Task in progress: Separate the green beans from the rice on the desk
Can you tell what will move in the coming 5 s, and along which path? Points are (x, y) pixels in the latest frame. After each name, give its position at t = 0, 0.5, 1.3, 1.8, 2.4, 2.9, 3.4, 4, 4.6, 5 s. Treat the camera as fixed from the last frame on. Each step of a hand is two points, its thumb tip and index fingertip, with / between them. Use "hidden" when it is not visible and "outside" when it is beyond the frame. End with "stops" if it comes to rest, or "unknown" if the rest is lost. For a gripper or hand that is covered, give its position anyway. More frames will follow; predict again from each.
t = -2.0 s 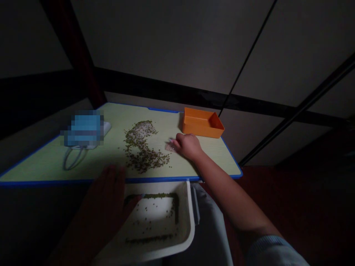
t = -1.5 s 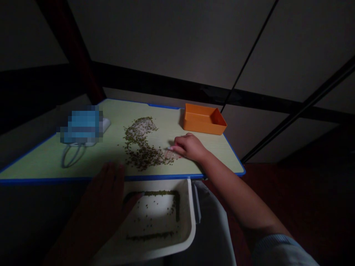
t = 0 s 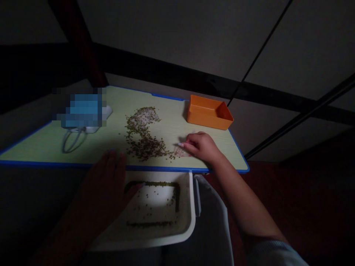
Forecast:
clear pink plastic protractor: (181, 151) (178, 150) (183, 151) (180, 154) (178, 156) (178, 153) (177, 152) (176, 153) (174, 153) (173, 155)
right hand: (180, 145)/(188, 149) (177, 145)/(185, 147) (183, 145)/(191, 149) (180, 147)/(189, 151) (178, 149)/(188, 153) (178, 146)/(186, 151) (177, 145)/(184, 149) (175, 146)/(183, 150) (172, 147)/(181, 150) (172, 148)/(181, 151)

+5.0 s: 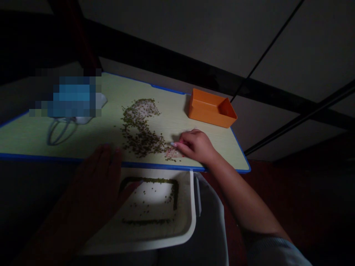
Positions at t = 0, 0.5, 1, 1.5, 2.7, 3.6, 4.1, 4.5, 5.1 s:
clear pink plastic protractor: (173, 151) (172, 153) (168, 157) (168, 157) (184, 141) (184, 152) (180, 151) (189, 145) (188, 149)
right hand: (172, 144)/(181, 148) (169, 145)/(178, 148) (168, 147)/(176, 150) (169, 149)/(176, 155) (187, 135)/(189, 137) (182, 144)/(183, 146) (178, 145)/(182, 147) (193, 140)/(194, 143) (190, 142)/(193, 147)

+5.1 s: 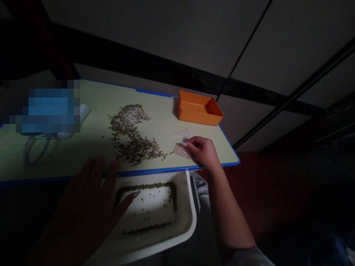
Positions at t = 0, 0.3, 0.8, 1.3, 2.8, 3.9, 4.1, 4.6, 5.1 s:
clear pink plastic protractor: (182, 150) (185, 140) (176, 146) (178, 155) (176, 154) (171, 159) (170, 157) (170, 152) (172, 145)
left hand: (132, 193)/(114, 161) (132, 193)/(114, 162) (133, 192)/(116, 160) (133, 193)/(116, 160) (134, 193)/(116, 161) (134, 192)/(116, 160) (134, 192)/(116, 161) (131, 188)/(112, 162) (129, 181)/(110, 158)
right hand: (183, 143)/(186, 148) (189, 136)/(191, 139) (177, 141)/(180, 142) (175, 148)/(175, 148) (178, 147)/(179, 149) (172, 151)/(174, 154) (172, 149)/(176, 152) (171, 146)/(177, 147) (178, 139)/(179, 141)

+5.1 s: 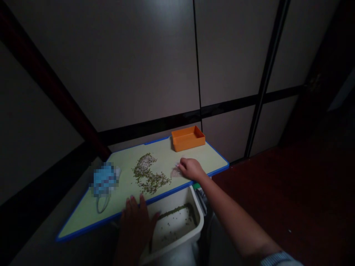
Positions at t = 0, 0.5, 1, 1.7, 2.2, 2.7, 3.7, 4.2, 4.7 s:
right hand: (178, 165)/(181, 167) (177, 169)/(181, 168) (177, 169)/(181, 168) (177, 167)/(181, 166) (177, 168)/(181, 167) (178, 166)/(182, 166) (171, 167)/(176, 166) (173, 172)/(178, 171) (178, 170)/(182, 169)

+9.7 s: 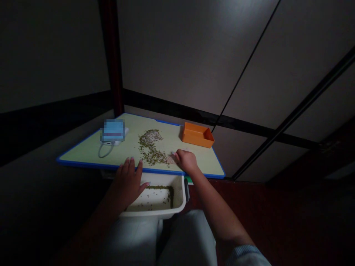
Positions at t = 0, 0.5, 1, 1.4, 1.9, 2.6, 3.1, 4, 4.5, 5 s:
right hand: (174, 154)/(177, 156) (177, 156)/(179, 159) (177, 156)/(180, 159) (177, 157)/(180, 160) (175, 158)/(179, 161) (175, 160)/(178, 162) (174, 162)/(177, 162) (173, 162)/(178, 162) (172, 162)/(178, 161) (175, 159)/(180, 159)

